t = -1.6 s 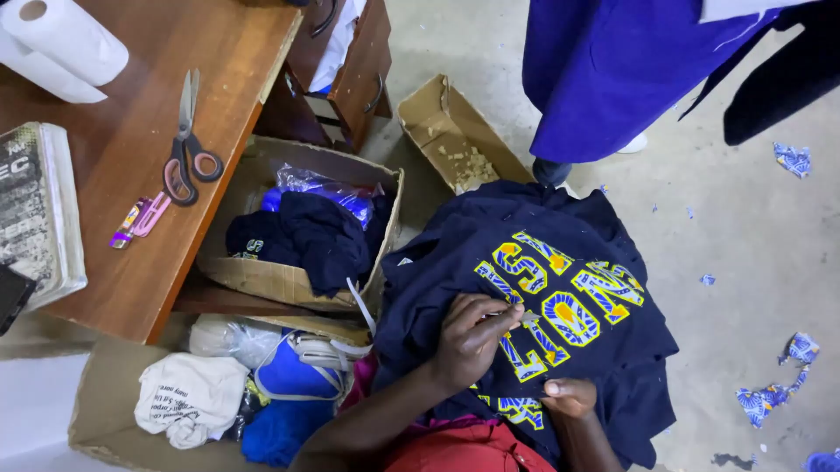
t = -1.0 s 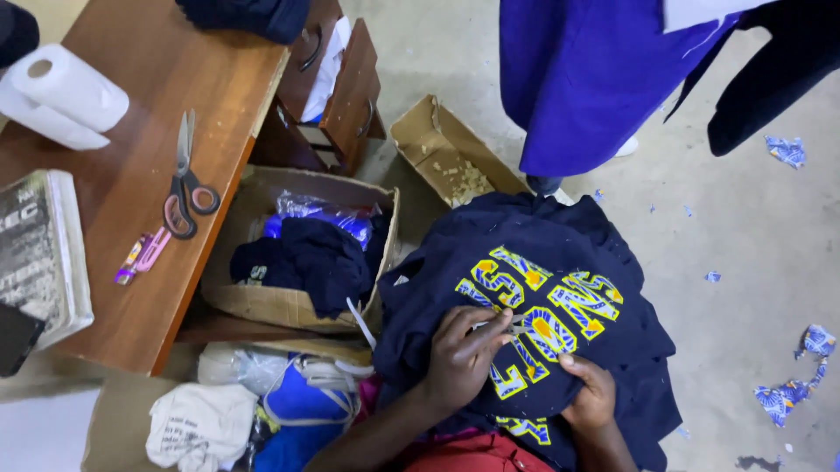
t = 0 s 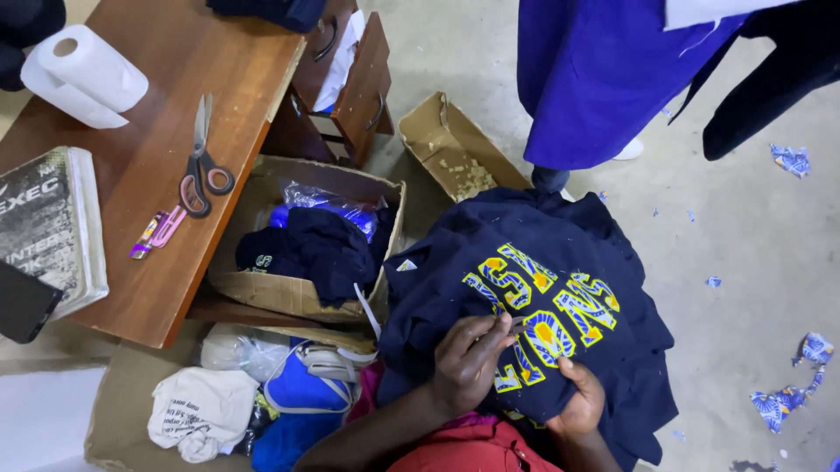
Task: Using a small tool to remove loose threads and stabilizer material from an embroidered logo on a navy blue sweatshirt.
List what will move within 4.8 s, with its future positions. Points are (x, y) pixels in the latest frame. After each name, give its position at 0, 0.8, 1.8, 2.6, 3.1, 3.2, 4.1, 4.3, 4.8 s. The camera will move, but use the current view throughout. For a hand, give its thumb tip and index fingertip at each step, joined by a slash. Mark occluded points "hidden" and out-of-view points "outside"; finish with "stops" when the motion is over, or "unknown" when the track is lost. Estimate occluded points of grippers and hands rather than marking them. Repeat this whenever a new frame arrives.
small red-handled thread snips: (508, 326) (512, 324) (516, 331) (516, 320) (524, 318) (522, 323) (529, 327) stops
left hand: (510, 330)/(508, 315) (510, 331)/(511, 316) (519, 337)/(517, 314) (518, 331)/(516, 312) (523, 329)/(522, 308) (522, 329)/(521, 309) (527, 337)/(529, 317) stops
right hand: (564, 359)/(542, 326) (542, 390)/(562, 365) (554, 387)/(564, 376) (549, 390)/(562, 376) (552, 388)/(558, 375) (555, 383)/(556, 372) (558, 367)/(562, 346) (551, 373)/(553, 354) (551, 383)/(549, 373)

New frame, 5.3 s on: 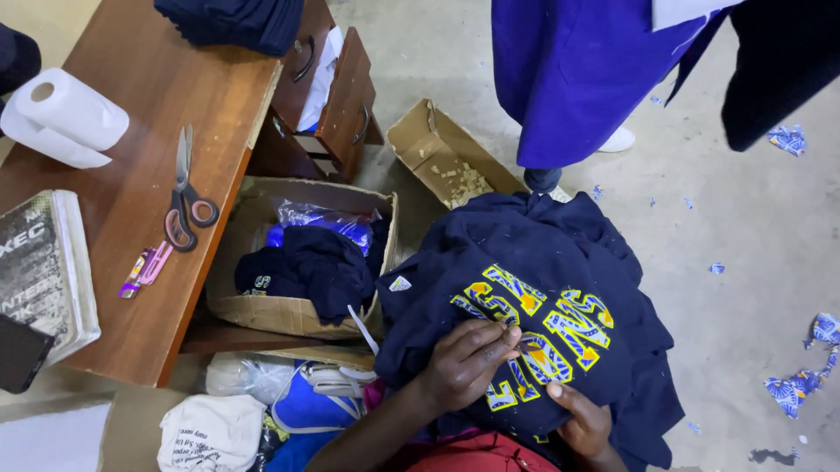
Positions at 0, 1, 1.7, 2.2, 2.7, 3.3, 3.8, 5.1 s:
navy sweatshirt with ISK LIONS logo: (528, 321) (527, 321) (528, 323) (530, 317) (510, 299) (515, 309) (533, 324) (545, 344)
small red-handled thread snips: (514, 345) (513, 347) (515, 346) (516, 343) hidden hidden hidden (415, 319)
left hand: (517, 348)/(516, 331) (515, 352)/(513, 335) (510, 348)/(517, 332) (513, 348)/(519, 331) (442, 263)/(445, 238) (470, 287)/(491, 271) (512, 418)/(543, 426) (415, 326)/(419, 285)
right hand: (552, 383)/(555, 362) (550, 389)/(552, 363) (551, 398)/(553, 384) (553, 392)/(550, 377) (539, 410)/(546, 391) (587, 388)/(579, 400) (623, 305)/(614, 291) (583, 364)/(554, 340)

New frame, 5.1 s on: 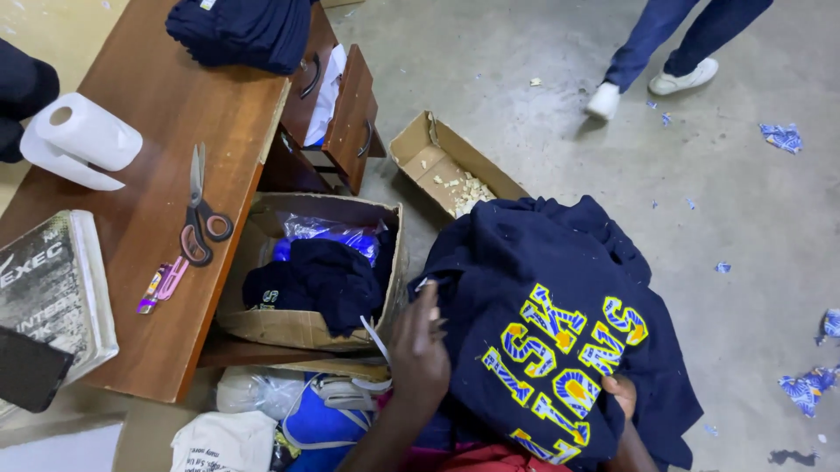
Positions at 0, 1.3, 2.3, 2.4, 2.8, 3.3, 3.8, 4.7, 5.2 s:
navy sweatshirt with ISK LIONS logo: (562, 344) (540, 336) (563, 338) (562, 336) (561, 340) stops
small red-handled thread snips: (434, 323) (491, 393) (497, 380) (503, 379) (514, 357) stops
left hand: (434, 329)/(437, 289) (524, 396)/(553, 380) (518, 393)/(504, 336) (523, 389)/(500, 329) (519, 367)/(511, 337) (525, 369)/(520, 342) stops
right hand: (599, 363)/(568, 341) (546, 368)/(527, 357) (591, 389)/(554, 354) (594, 374)/(561, 347) (595, 374)/(563, 346) (596, 377)/(559, 350) (596, 380)/(560, 350) (596, 380)/(560, 349) (580, 373)/(549, 344)

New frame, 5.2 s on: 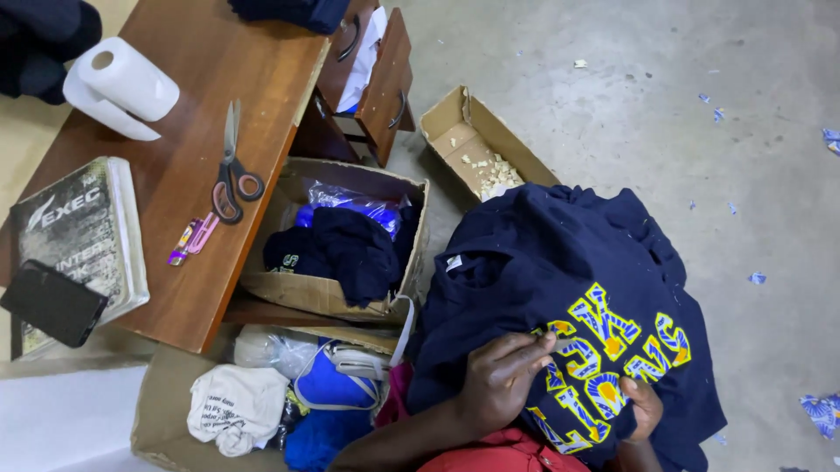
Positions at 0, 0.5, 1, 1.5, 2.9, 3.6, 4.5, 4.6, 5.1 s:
small red-handled thread snips: (547, 345) (547, 345) (549, 346) (548, 350) (558, 337) (556, 342) stops
left hand: (547, 357)/(554, 336) (546, 352)/(548, 328) (542, 354)/(552, 335) (542, 357)/(551, 337) (547, 348)/(558, 320) (546, 349)/(553, 323) (550, 343)/(566, 324) stops
right hand: (606, 369)/(575, 336) (611, 379)/(592, 340) (614, 382)/(591, 340) (614, 385)/(592, 343) (564, 408)/(557, 361) (557, 408)/(548, 377) (582, 405)/(574, 358) (585, 404)/(579, 358) (582, 406)/(576, 366)

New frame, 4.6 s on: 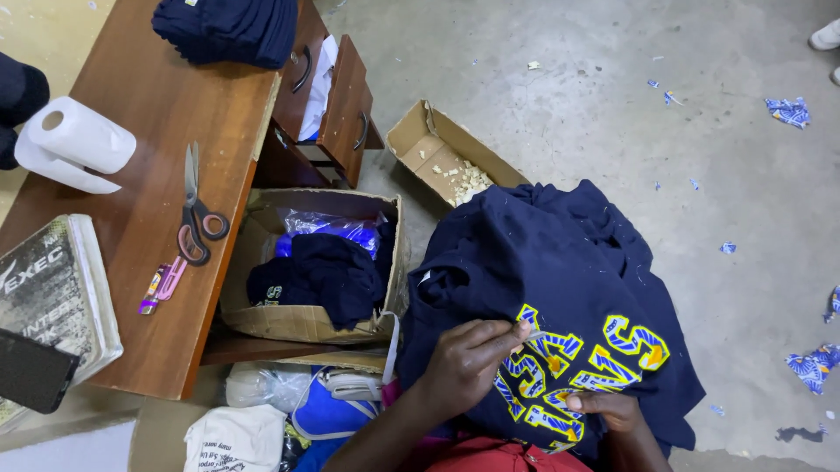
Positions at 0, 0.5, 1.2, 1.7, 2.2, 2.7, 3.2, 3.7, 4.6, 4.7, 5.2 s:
navy sweatshirt with ISK LIONS logo: (559, 340) (559, 342) (558, 342) (559, 330) (544, 322) (551, 324) (546, 319) (554, 324) stops
small red-handled thread snips: (525, 337) (528, 341) (529, 339) (499, 338) (526, 373) (534, 368) (535, 362) (511, 347) stops
left hand: (513, 341)/(528, 326) (508, 345)/(527, 328) (517, 349)/(527, 325) (501, 348)/(505, 320) (515, 381)/(535, 364) (523, 378)/(538, 359) (520, 374)/(538, 352) (502, 353)/(512, 339) stops
right hand: (567, 397)/(557, 352) (565, 400)/(555, 361) (556, 400)/(547, 359) (578, 341)/(577, 317) (639, 355)/(582, 349) (573, 363)/(557, 356) (548, 353)/(536, 341) (576, 344)/(566, 333) (579, 339)/(562, 329) stops

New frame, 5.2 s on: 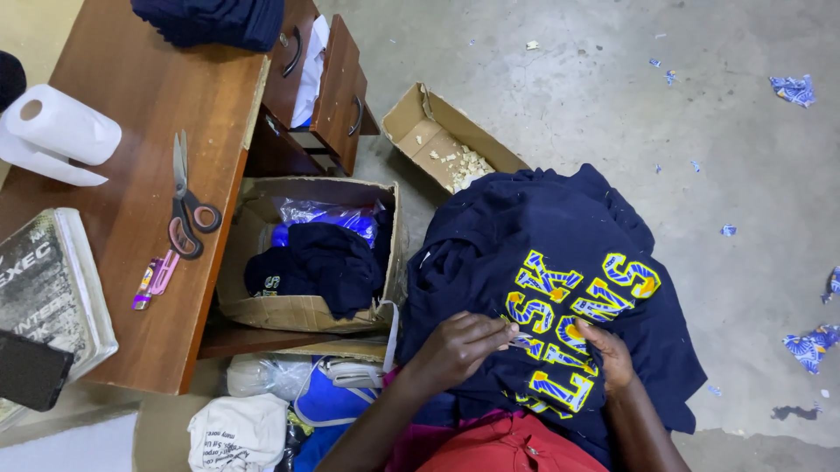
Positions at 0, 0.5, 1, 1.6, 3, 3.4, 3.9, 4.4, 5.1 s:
navy sweatshirt with ISK LIONS logo: (558, 309) (554, 312) (556, 308) (560, 305) (570, 312) (549, 287) (567, 278) (569, 283) (564, 286)
small red-handled thread snips: (514, 337) (506, 348) (515, 360) (522, 356) (472, 293) (418, 341) (481, 348) (532, 348) (519, 365)
left hand: (500, 344)/(516, 331) (508, 363)/(511, 336) (516, 373)/(510, 350) (519, 371)/(516, 349) (490, 297)/(478, 307) (462, 329)/(458, 334) (510, 340)/(509, 326) (541, 347)/(541, 305) (525, 375)/(522, 345)
right hand: (579, 325)/(557, 314) (567, 335)/(561, 320) (575, 324)/(548, 317) (581, 323)/(560, 314) (549, 416)/(576, 455) (556, 384)/(521, 364) (588, 332)/(584, 315) (570, 350)/(573, 303) (589, 364)/(572, 336)

